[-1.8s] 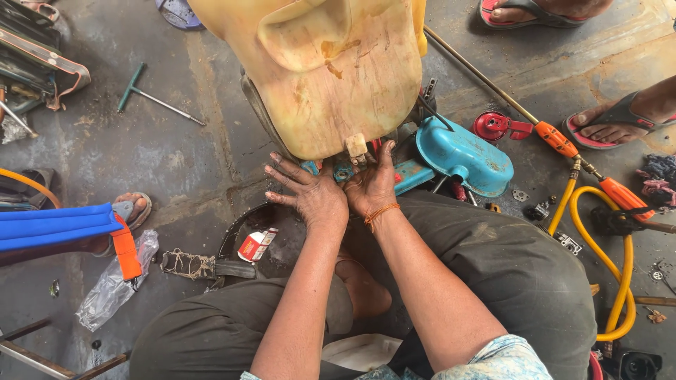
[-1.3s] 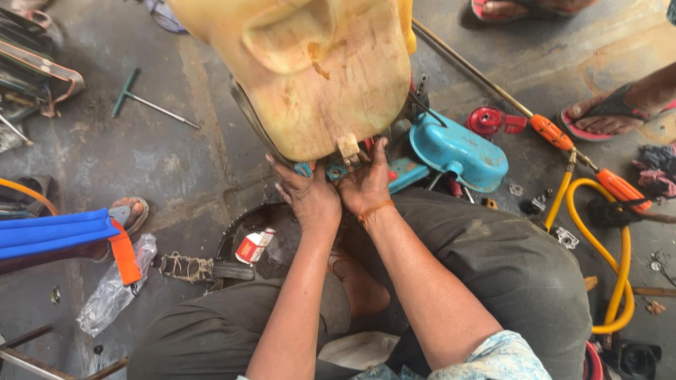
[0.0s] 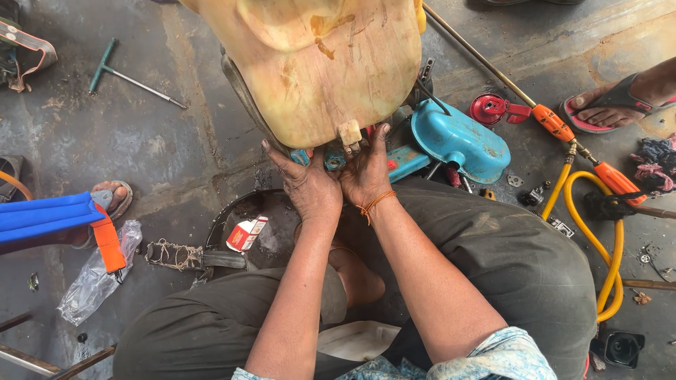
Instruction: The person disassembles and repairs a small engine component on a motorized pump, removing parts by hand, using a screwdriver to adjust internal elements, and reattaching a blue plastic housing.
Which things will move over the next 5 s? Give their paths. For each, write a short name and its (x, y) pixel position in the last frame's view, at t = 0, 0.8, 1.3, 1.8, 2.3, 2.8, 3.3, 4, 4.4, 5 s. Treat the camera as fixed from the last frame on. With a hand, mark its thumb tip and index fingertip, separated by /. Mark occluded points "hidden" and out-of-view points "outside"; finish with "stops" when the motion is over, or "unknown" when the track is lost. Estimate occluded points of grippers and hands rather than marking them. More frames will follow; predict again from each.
left hand: (326, 163)/(315, 138) (328, 167)/(320, 140) (328, 166)/(318, 144) (328, 165)/(319, 151) (331, 168)/(316, 148) (331, 167)/(316, 150) (333, 166)/(318, 155) (333, 168)/(315, 137) stops
right hand: (391, 125)/(354, 121) (395, 120)/(336, 135) (399, 118)/(336, 128) (400, 117)/(335, 125) (397, 118)/(326, 132) (390, 118)/(332, 124) stops

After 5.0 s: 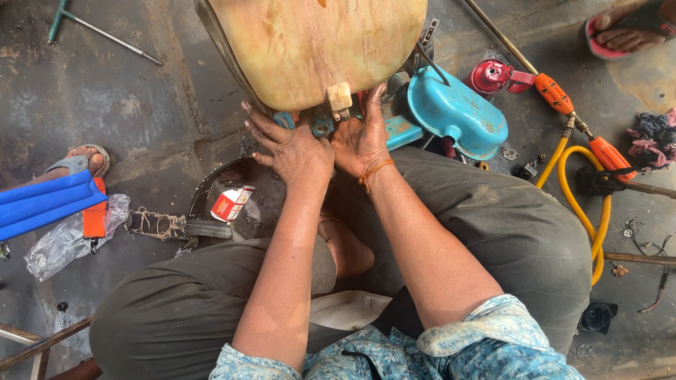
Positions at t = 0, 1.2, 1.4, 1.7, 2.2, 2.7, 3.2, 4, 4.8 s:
left hand: (322, 139)/(303, 107) (318, 133)/(309, 109) (320, 135)/(308, 114) (321, 137)/(307, 113) (321, 138)/(309, 118) (324, 138)/(309, 119) (323, 136)/(305, 111) (337, 125)/(304, 101) (343, 122)/(304, 104)
right hand: (389, 86)/(326, 90) (392, 84)/(324, 91) (390, 84)/(323, 91) (390, 86)/(327, 90) (385, 85)/(341, 82) (384, 83)/(344, 79) (384, 84)/(341, 79) (381, 85)/(347, 71) (382, 84)/(342, 74)

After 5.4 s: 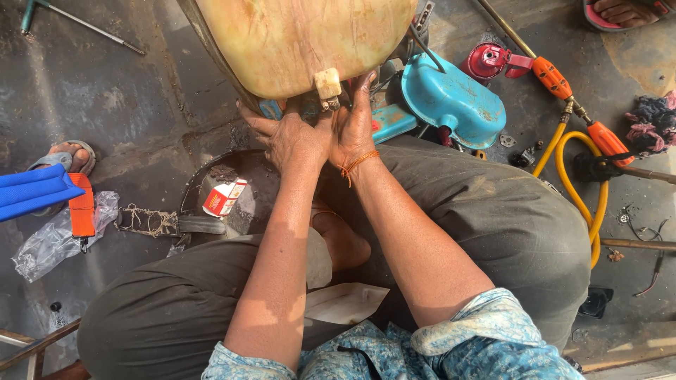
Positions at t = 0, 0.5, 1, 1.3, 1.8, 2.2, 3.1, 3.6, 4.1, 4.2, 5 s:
left hand: (334, 114)/(297, 92) (332, 114)/(296, 89) (334, 111)/(293, 106) (334, 117)/(295, 108) (337, 119)/(287, 116) (337, 120)/(298, 126) (336, 121)/(292, 127) (338, 119)/(295, 121) (339, 116)/(279, 129) (342, 109)/(281, 117) (353, 103)/(282, 118)
right hand: (377, 73)/(339, 59) (376, 75)/(338, 61) (376, 74)/(334, 61) (373, 76)/(335, 65) (372, 81)/(325, 74) (371, 81)/(330, 76) (370, 82)/(332, 72) (369, 82)/(330, 74) (376, 83)/(330, 69) (376, 81)/(329, 68) (381, 75)/(325, 72)

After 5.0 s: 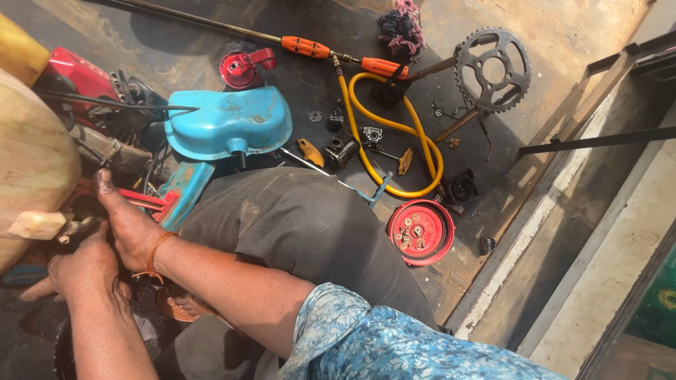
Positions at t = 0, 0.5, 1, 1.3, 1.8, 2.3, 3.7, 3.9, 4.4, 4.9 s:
power sprayer with yellowed tank and blue base: (26, 164) (26, 164) (26, 164) (26, 164) outside outside outside stops
yellow T-handle driver: (405, 161) (405, 161) (444, 165) (440, 178) (442, 161) (133, 264) (380, 176) (371, 217) (412, 198) (412, 198)
yellow T-handle driver: (311, 153) (311, 153) (311, 153) (311, 153) (311, 153) (311, 153) (311, 153) (311, 153) (311, 153) (258, 190)
left hand: (105, 210)/(55, 266) (114, 231)/(99, 239) (73, 270)/(108, 255) (89, 269)/(128, 246) (89, 260)/(116, 232) (83, 254)/(102, 228) (65, 280)/(103, 253) (64, 337)/(109, 273) unknown
right hand: (110, 171)/(71, 196) (14, 227)/(55, 203) (430, 185)/(429, 176) (419, 210)/(411, 187) (428, 174)/(433, 155) (109, 291)/(111, 272) (377, 197)/(373, 177) (377, 221)/(372, 207) (315, 205)/(307, 185) (303, 178)/(301, 159)

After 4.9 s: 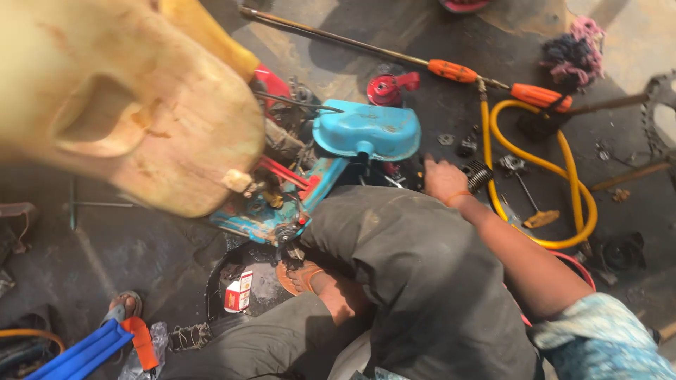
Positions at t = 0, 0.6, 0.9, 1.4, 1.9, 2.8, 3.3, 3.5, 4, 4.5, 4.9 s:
power sprayer with yellowed tank and blue base: (153, 125) (153, 125) (153, 125) (177, 127) (172, 133) (179, 124) (167, 138) stops
yellow T-handle driver: (386, 186) (292, 219) (274, 220) (278, 209) (273, 207) (303, 209) (277, 217) (278, 222) (287, 219) (290, 218) (293, 213)
right hand: (425, 178)/(426, 160) (271, 252)/(273, 228) (253, 246)/(259, 231) (257, 235)/(260, 217) (251, 232)/(254, 215) (282, 217)/(298, 216) (256, 244)/(268, 231) (228, 262)/(230, 235) (245, 250)/(250, 217) (261, 236)/(266, 209) (267, 211)/(275, 198)

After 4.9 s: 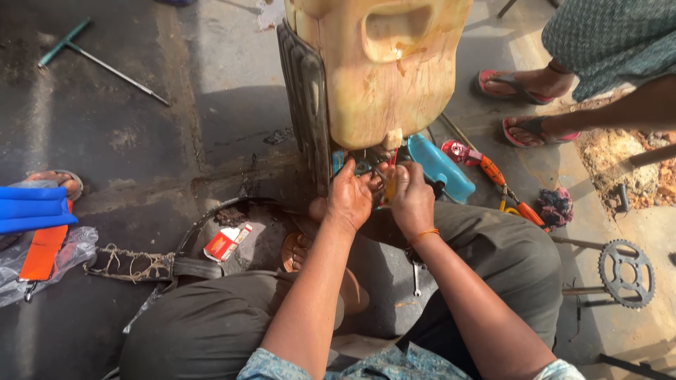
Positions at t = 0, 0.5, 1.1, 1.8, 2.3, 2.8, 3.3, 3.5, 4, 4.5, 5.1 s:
yellow T-handle driver: (390, 187) (383, 189) (375, 191) (387, 178) (385, 171) (393, 169) (363, 205) (356, 197) (353, 199) (354, 191) (368, 188)
left hand: (350, 159)/(380, 162) (352, 162)/(367, 164) (348, 168)/(310, 157) (354, 171)/(321, 159) (353, 172)/(322, 157) (354, 172)/(324, 158) (353, 178)/(357, 184) (357, 177)/(361, 181) stops
right hand: (396, 172)/(399, 166) (384, 203)/(376, 173) (385, 191)/(375, 161) (376, 174)/(385, 161) (372, 169)/(380, 163) (375, 167)/(381, 163) (370, 214)/(378, 175) (364, 209)/(372, 171) (358, 208)/(371, 171) (354, 201)/(371, 170) (368, 200)/(379, 169)

